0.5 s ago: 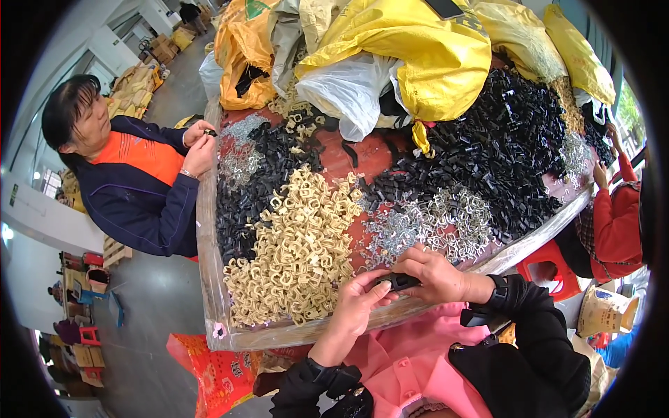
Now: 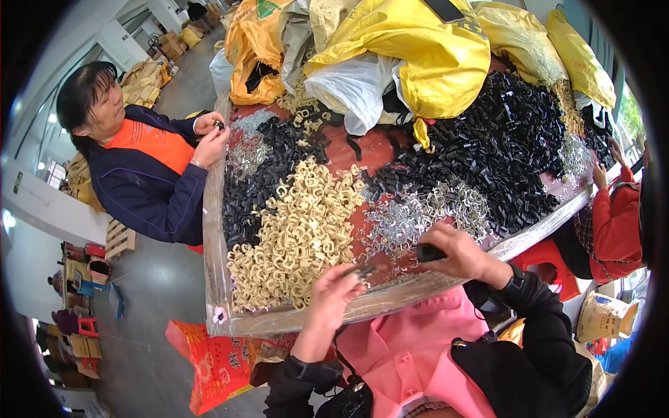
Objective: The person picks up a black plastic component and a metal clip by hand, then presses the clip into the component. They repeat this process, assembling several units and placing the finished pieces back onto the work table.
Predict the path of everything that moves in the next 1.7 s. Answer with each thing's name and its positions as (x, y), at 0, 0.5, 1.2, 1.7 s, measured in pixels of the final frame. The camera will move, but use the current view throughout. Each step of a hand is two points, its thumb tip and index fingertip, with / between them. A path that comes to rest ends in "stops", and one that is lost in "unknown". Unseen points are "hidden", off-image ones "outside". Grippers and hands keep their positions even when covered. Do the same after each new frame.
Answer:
black plastic component: (431, 253) (399, 279) stops
small dark metal clip: (365, 272) (374, 282) (379, 278) (381, 279)
left hand: (355, 277)/(356, 265) (374, 286)/(374, 272) (383, 284)/(383, 269) (383, 281)/(385, 271)
right hand: (425, 271)/(419, 245) (405, 291)/(393, 266) (408, 289)/(395, 265) (402, 288)/(396, 268)

